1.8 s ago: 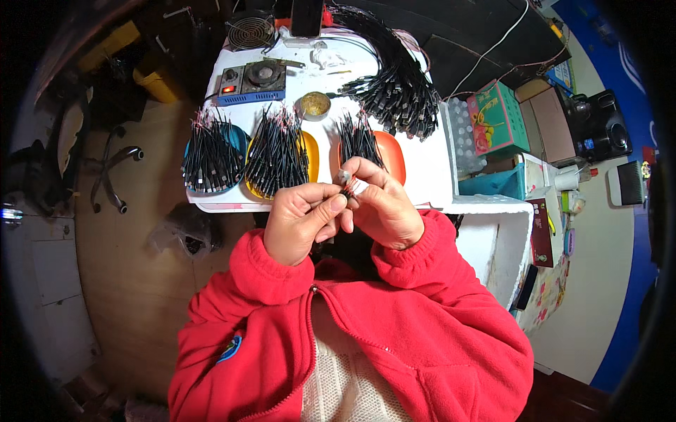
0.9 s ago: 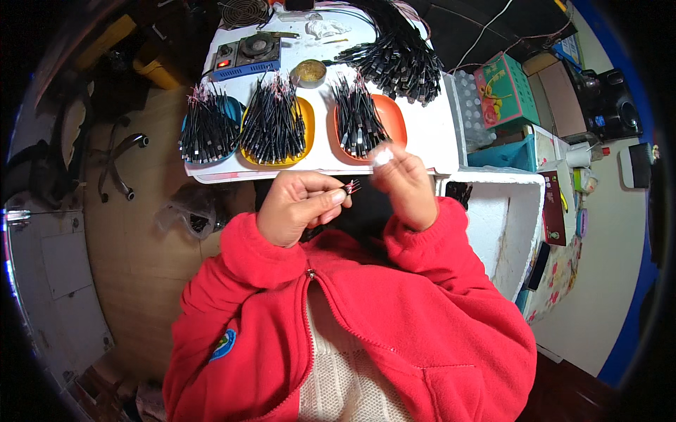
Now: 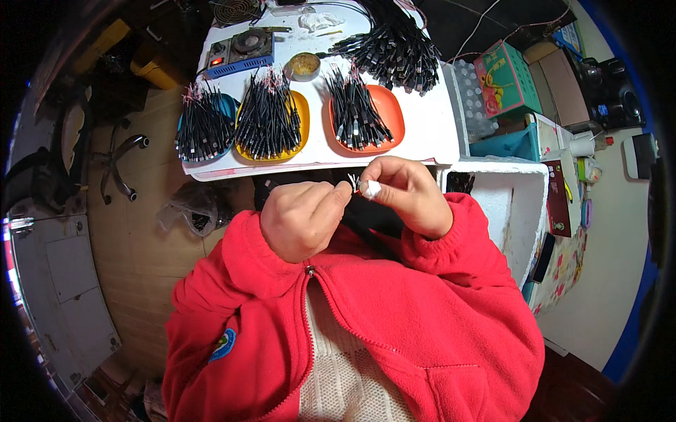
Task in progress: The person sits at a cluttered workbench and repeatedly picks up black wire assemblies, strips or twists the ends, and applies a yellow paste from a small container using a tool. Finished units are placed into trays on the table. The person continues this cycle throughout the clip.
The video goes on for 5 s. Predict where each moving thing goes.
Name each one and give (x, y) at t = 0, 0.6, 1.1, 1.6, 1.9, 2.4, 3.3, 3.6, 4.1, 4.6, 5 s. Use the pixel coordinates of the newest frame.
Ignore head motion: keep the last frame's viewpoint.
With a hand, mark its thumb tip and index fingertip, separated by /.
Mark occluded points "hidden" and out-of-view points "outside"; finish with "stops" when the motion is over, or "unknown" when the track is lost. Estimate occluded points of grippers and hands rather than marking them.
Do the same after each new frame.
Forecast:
black multi-cable assembly with stripped ends: (353, 185) (350, 184) (354, 193) (350, 194) (350, 195) (346, 209) (352, 220) (348, 216) (346, 204) (352, 214) (351, 211)
left hand: (341, 199)/(343, 188) (344, 200)/(346, 188) (346, 203)/(354, 201) (341, 205)/(347, 196) (339, 203)/(345, 194) (333, 209)/(341, 203) (337, 221)/(347, 213) (337, 216)/(343, 214) (333, 204)/(341, 200) (341, 210)/(358, 210) (340, 218)/(347, 208)
right hand: (364, 188)/(361, 188) (365, 188)/(367, 184) (365, 202)/(371, 186) (367, 203)/(370, 184) (361, 201)/(361, 191) (363, 211)/(362, 203) (360, 209)/(354, 213) (362, 219)/(365, 202) (366, 210)/(359, 206) (363, 216)/(367, 206) (368, 216)/(372, 195)

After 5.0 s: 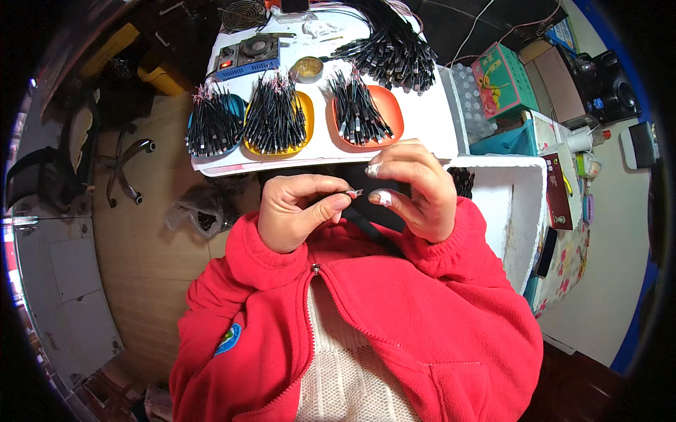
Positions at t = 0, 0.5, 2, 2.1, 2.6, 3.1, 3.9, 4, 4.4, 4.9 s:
black multi-cable assembly with stripped ends: (354, 194) (350, 175) (352, 188) (353, 186) (301, 124) (277, 148) (273, 145) (270, 142) (284, 63) (271, 157)
left hand: (344, 201)/(350, 191) (337, 186)/(339, 170) (346, 195)/(351, 182) (343, 191)/(346, 178) (300, 129)/(296, 119) (300, 72)/(301, 72) (303, 74)/(302, 70) (299, 70)/(298, 67) (290, 67)/(289, 62) (305, 78)/(304, 76)
right hand: (370, 198)/(374, 176) (364, 181)/(367, 172) (372, 201)/(368, 186) (366, 196)/(367, 181) (386, 180)/(389, 171) (366, 200)/(372, 199) stops

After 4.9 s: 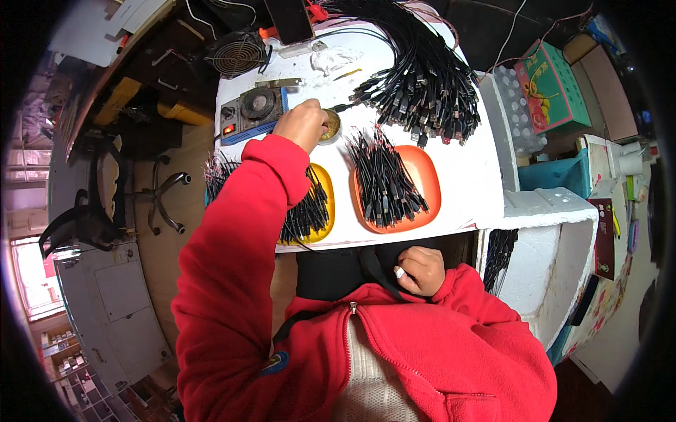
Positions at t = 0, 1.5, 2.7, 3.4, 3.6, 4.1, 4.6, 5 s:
black multi-cable assembly with stripped ends: (298, 227) (281, 233) (287, 283) (529, 253) (502, 240) hidden hidden hidden
short black cable with stripped ends: hidden hidden hidden hidden hidden (223, 162) (230, 179) (252, 240)
short black cable with stripped ends: hidden hidden hidden hidden hidden hidden (317, 198) (319, 251)
left hand: (323, 128)/(322, 125) (249, 107)/(250, 99) (282, 301)/(272, 290) (312, 264)/(317, 247) (284, 246)/(287, 235) (247, 163)/(240, 167) (228, 167)/(226, 166) (241, 217)/(245, 209)
right hand: (398, 269)/(405, 269) (398, 270)/(404, 268) (317, 286)/(305, 255) (522, 262)/(515, 272) (505, 242)/(508, 250) (428, 255)/(438, 254) (317, 202)/(331, 199) (317, 241)/(325, 240)

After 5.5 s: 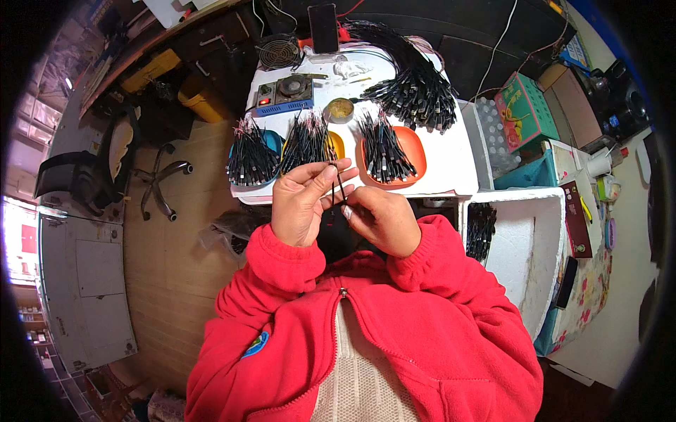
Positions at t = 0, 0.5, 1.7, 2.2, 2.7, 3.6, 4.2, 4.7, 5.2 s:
short black cable with stripped ends: (333, 190) (352, 181) (360, 190) (359, 183) (359, 174) (371, 168) (377, 176) (383, 192) (371, 180)
short black cable with stripped ends: hidden hidden hidden hidden (398, 147) (371, 185) hidden hidden hidden
left hand: (327, 170)/(336, 162) (346, 185)/(349, 180) (355, 195)/(366, 192) (354, 189)/(362, 186) (354, 177)/(362, 178) (370, 168)/(376, 161) (371, 177)/(376, 171) (379, 197)/(388, 197) (368, 184)/(374, 187)
right hand: (347, 208)/(355, 204) (365, 176)/(360, 168) (372, 181)/(364, 180) (391, 160)/(388, 157) (402, 147)/(406, 149) (381, 183)/(384, 181) (390, 171)/(385, 168) (391, 181)/(382, 176) (398, 75)/(403, 76)

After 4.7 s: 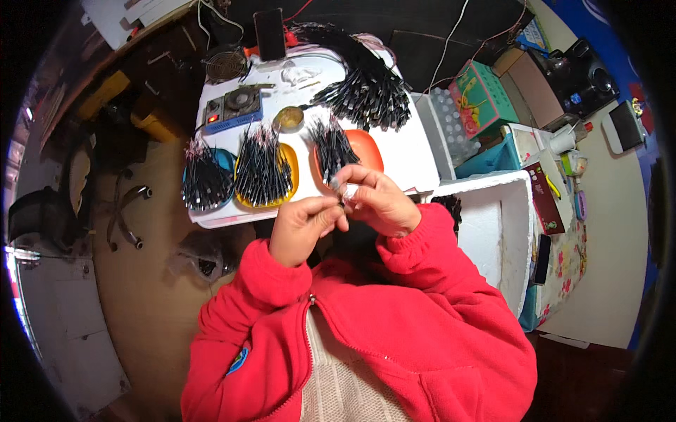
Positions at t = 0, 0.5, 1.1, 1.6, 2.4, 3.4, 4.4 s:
short black cable with stripped ends: (341, 203) (328, 190) (292, 177) (258, 170) (286, 213) (310, 192) (326, 201)
long black USB cable: hidden (348, 75) (356, 49) (287, 217) (296, 210) hidden hidden
left hand: (338, 208)/(347, 207) (325, 196)/(331, 197) (290, 180)/(301, 182) (234, 138)/(251, 135) (278, 201)/(292, 196) (307, 199)/(313, 191) (321, 204)/(334, 204)
right hand: (348, 190)/(338, 186) (348, 76)/(354, 76) (359, 42)/(366, 46) (324, 256)/(332, 246) (318, 184)/(310, 176) (327, 183)/(320, 181) (333, 189)/(313, 184)

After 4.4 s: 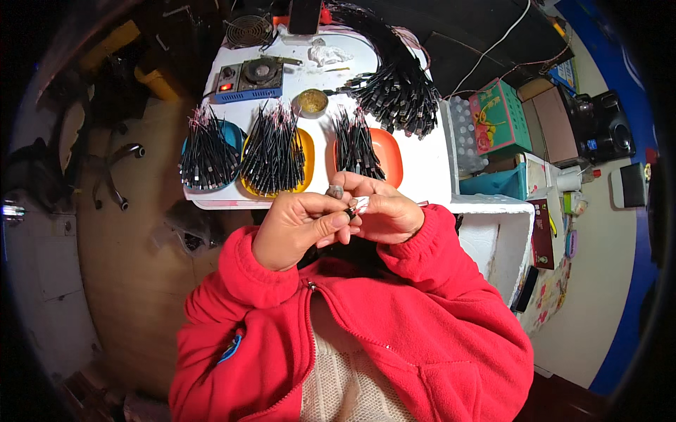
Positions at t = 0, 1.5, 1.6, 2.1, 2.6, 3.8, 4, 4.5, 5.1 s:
short black cable with stripped ends: (350, 212) (335, 248) (339, 253) (343, 253) (344, 256) (343, 250) (345, 258) (342, 266) (343, 265)
left hand: (345, 215)/(357, 215) (324, 252)/(330, 258) (329, 255)/(334, 262) (337, 261)/(338, 256) (334, 264)/(337, 256) (332, 256)/(338, 247) (337, 261)/(341, 253) (332, 268)/(341, 273) (330, 270)/(339, 272)
right hand: (361, 201)/(337, 190) (367, 247)/(369, 231) (362, 252)/(360, 231) (354, 256)/(358, 249) (359, 263)/(365, 252) (364, 249)/(359, 240) (356, 263)/(359, 251) (352, 273)/(357, 262) (357, 252)/(361, 247)

